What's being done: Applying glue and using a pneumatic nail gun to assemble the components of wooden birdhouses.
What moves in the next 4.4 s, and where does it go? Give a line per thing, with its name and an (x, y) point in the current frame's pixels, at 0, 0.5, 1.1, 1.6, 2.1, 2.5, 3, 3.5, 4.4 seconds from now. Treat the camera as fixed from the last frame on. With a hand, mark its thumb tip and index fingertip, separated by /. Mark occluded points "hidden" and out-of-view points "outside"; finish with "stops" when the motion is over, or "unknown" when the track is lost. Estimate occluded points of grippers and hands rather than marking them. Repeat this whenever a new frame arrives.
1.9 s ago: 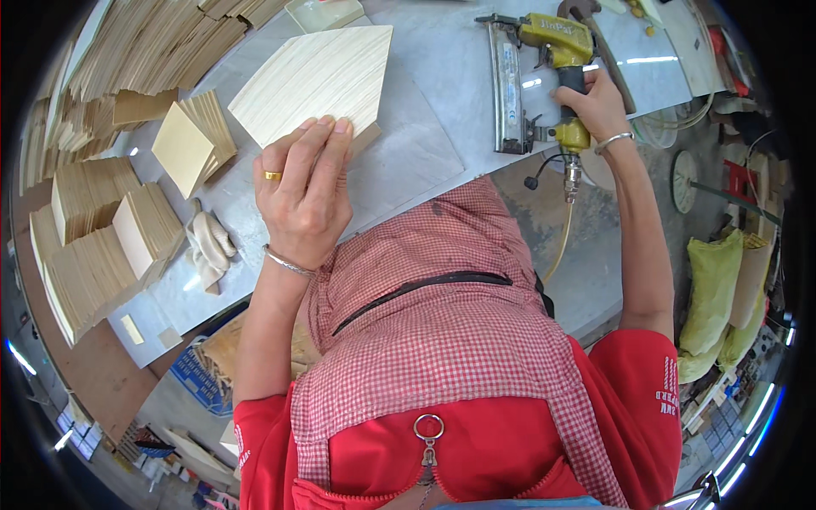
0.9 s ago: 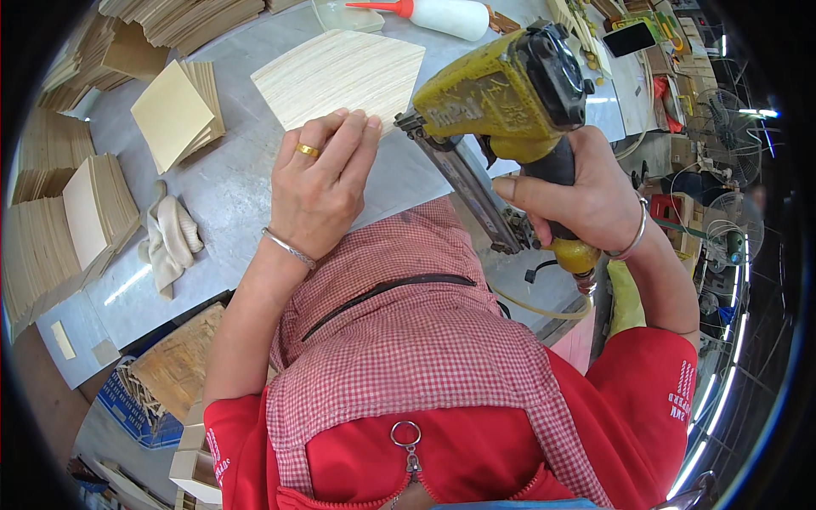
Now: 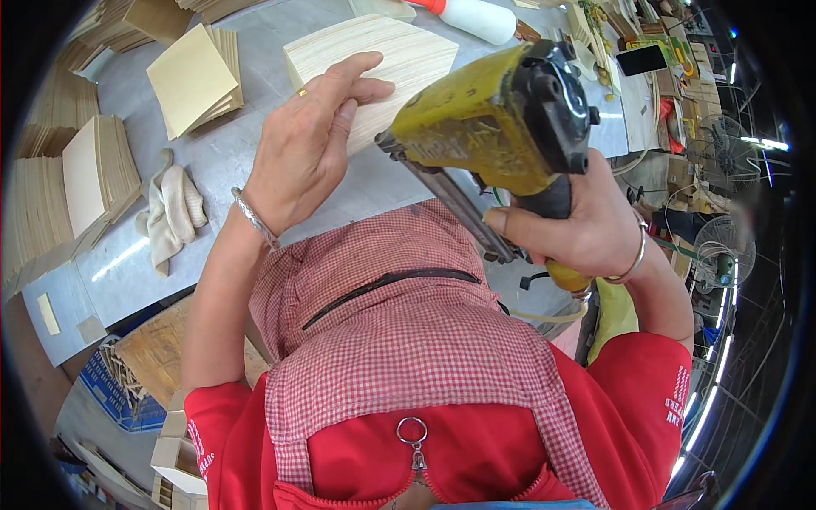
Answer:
yellow pneumatic nail gun: (500, 140) (469, 136) (564, 123) (525, 89) (512, 86) stops
wooden birdhouse body: (376, 70) (372, 68) (380, 61) (393, 65) (375, 139) (384, 138) (394, 143) (398, 138) (343, 130)
claw hammer: (584, 102) (584, 102) (584, 102) (584, 102) (565, 88) (576, 84) (481, 61) (544, 48) (551, 86)
left hand: (349, 99)/(381, 54) (351, 100)/(382, 58) (401, 128)/(397, 97) (396, 120)/(385, 64) (386, 78)/(362, 87) (369, 99)/(359, 93) (372, 99)/(365, 95) (375, 109)/(345, 75) (291, 155)/(277, 131)
right hand: (503, 222)/(491, 178) (494, 219)/(485, 191) (537, 148)/(553, 138) (487, 117)/(518, 86) (552, 107)/(568, 92) (571, 102)/(578, 103) (489, 111)/(494, 70) (540, 89)/(545, 73) (540, 48)/(547, 37)

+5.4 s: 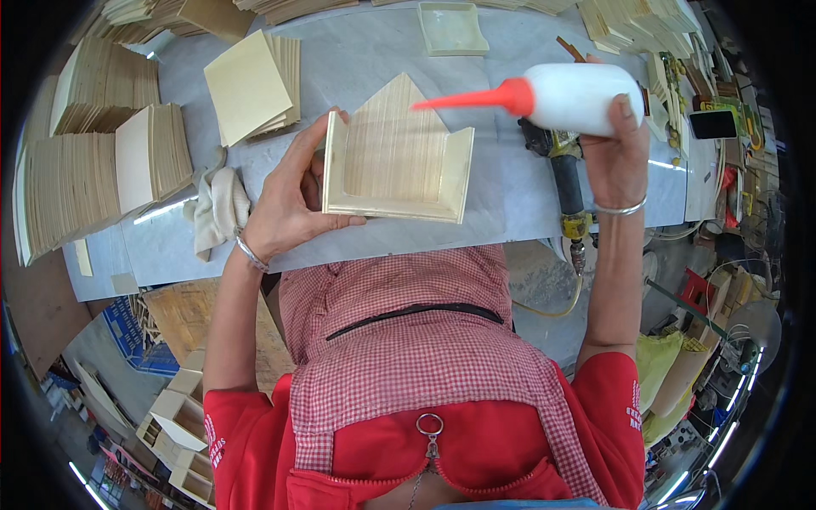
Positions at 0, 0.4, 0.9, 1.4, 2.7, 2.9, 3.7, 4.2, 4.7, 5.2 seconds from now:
wooden birdhouse body: (398, 159) (406, 149) (411, 150) (417, 156) (414, 152) (414, 150) (404, 148) (397, 150) (398, 152) (403, 144)
white glue bottle with red nozzle: (567, 99) (488, 144) (463, 149) (466, 119) (466, 154) (486, 159) (600, 203) (609, 196) (619, 149) (591, 159)
right hand: (620, 93)/(599, 62) (550, 142)/(553, 58) (529, 152)/(548, 55) (537, 119)/(556, 34) (538, 146)/(555, 54) (560, 157)/(575, 64) (643, 211)/(653, 140) (652, 201)/(661, 139) (660, 151)/(668, 102) (648, 145)/(634, 104)

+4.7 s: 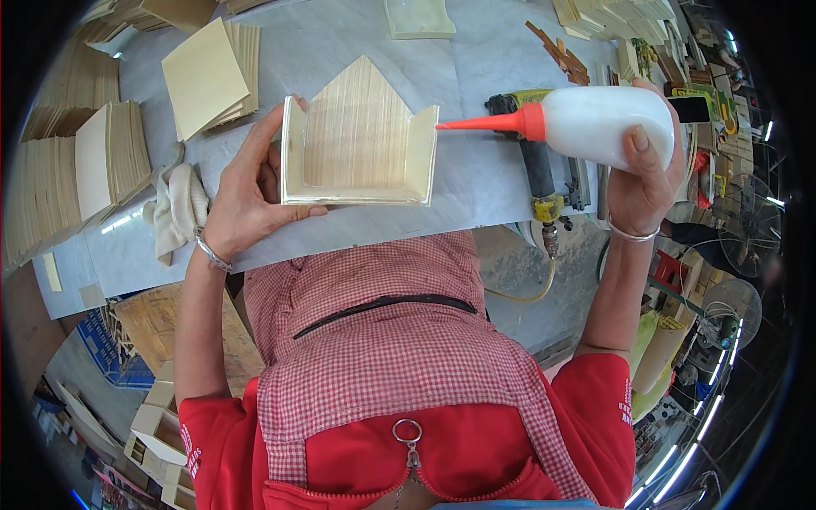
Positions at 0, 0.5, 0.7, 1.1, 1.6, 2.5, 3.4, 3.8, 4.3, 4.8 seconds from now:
wooden birdhouse body: (360, 140) (357, 134) (355, 133) (354, 133) (356, 134) (355, 127) (352, 132) (364, 163) stops
white glue bottle with red nozzle: (593, 125) (563, 135) (516, 142) (498, 136) (547, 154) (591, 108) (516, 48) stops
pentagonal wooden panel: hidden hidden hidden hidden hidden hidden outside outside (344, 57) (357, 112)
left hand: (325, 211)/(287, 101) (331, 206)/(291, 100) (334, 205)/(290, 99) (333, 204)/(292, 98) (332, 205)/(290, 99) (329, 205)/(289, 101) (337, 210)/(284, 121) (324, 214)/(274, 124) (277, 152)/(247, 94) (319, 207)/(273, 155)
right hand: (634, 128)/(641, 81) (622, 121)/(606, 83) (577, 118)/(567, 72) (558, 111)/(560, 62) (610, 133)/(606, 84) (640, 102)/(612, 81) outside outside (452, 111)/(446, 86) (440, 158)/(445, 144)

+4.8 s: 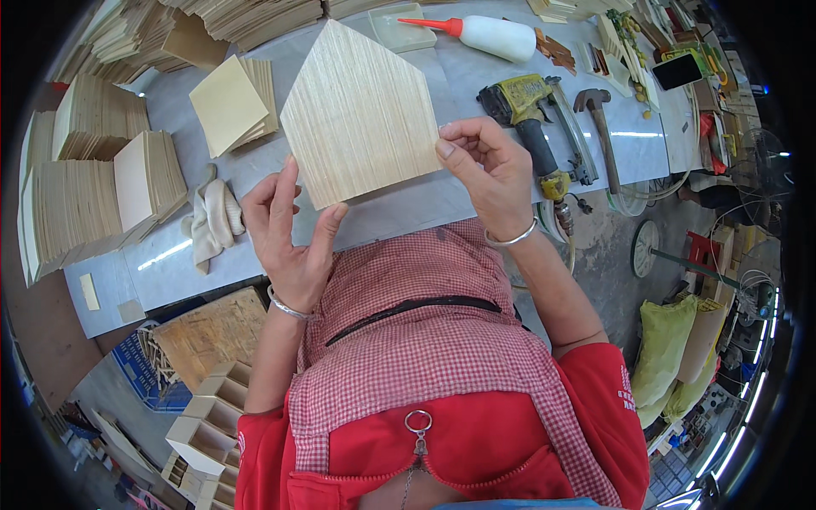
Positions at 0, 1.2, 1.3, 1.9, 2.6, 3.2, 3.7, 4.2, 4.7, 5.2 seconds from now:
yellow pneumatic nail gun: (530, 117) (530, 117) (530, 117) (530, 117) (530, 117) (530, 117) (530, 117) (533, 106) (569, 121) (532, 147)
left hand: (337, 203)/(293, 159) (306, 177)/(297, 160) (306, 178)/(296, 161) (317, 182)/(305, 161) (301, 180)/(296, 166) (312, 181)/(295, 155) (309, 176)/(305, 157) (304, 174)/(301, 156) (315, 171)/(311, 154) (319, 172)/(314, 153)
right hand: (438, 148)/(442, 136) (441, 140)/(441, 133) (440, 140)/(440, 132) (444, 143)/(449, 136) (441, 144)/(444, 137) (440, 147)/(445, 138) (434, 147)/(441, 137) (504, 140)/(520, 131) (553, 151)/(566, 126) (530, 207)/(529, 195)

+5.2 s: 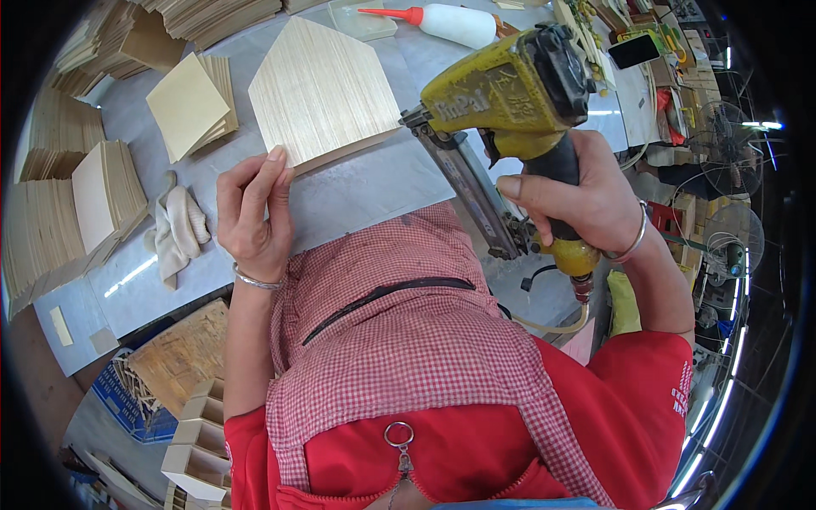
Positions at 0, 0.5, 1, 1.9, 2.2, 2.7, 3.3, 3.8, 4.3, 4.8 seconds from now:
yellow pneumatic nail gun: (510, 125) (505, 124) (504, 123) (443, 134) (392, 146) (363, 149) (368, 149) (376, 144) (477, 143) (504, 112)
wooden birdhouse body: (344, 148) (344, 148) (344, 149) (324, 156) (265, 128) (264, 125) (267, 125) (269, 123) (279, 136) (337, 150)
pentagonal wooden panel: (323, 92) (322, 91) (321, 92) (311, 92) (305, 87) (300, 82) (301, 78) (304, 75) (314, 91) (338, 105)
left hand: (284, 168)/(279, 149) (287, 167)/(280, 149) (286, 170)/(281, 150) (296, 168)/(285, 147) (284, 171)/(280, 147) (280, 173)/(284, 145) (282, 173)/(285, 145) (284, 170)/(289, 142) (276, 152)/(265, 115) (335, 167)/(326, 137)
right hand: (508, 184)/(501, 174) (505, 185)/(503, 178) (500, 191)/(500, 179) (455, 210)/(460, 191) (423, 232)/(424, 194) (405, 234)/(405, 194) (411, 239)/(405, 188) (408, 232)/(417, 188) (483, 222)/(483, 186) (512, 160)/(520, 164)

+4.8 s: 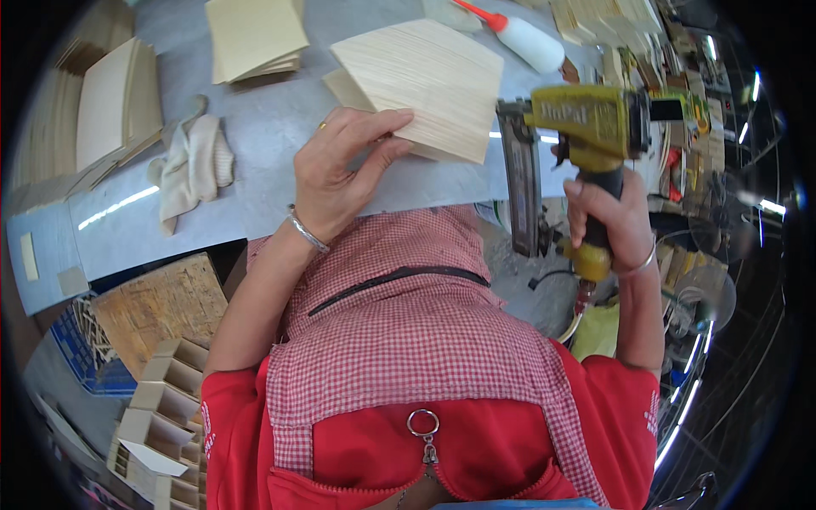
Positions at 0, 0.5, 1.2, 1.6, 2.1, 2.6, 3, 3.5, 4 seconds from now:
yellow pneumatic nail gun: (576, 147) (590, 190) (573, 197) (571, 203) (536, 176) (532, 169) (596, 136) (550, 115) (588, 132)
wooden birdhouse body: (405, 127) (420, 137) (422, 136) (423, 135) (407, 114) (404, 115) (417, 121) (447, 109) (440, 113)
pentagonal wooden panel: (423, 84) (428, 88) (428, 86) (429, 85) (422, 76) (422, 77) (429, 87) (451, 100) (424, 82)
right hand: (569, 188)/(570, 192) (572, 241)/(569, 220) (551, 256)/(546, 229) (549, 269)/(548, 232) (522, 255)/(524, 226) (533, 253)/(528, 216) (579, 165)/(586, 163) (532, 139)/(563, 121) (477, 140)/(475, 116)

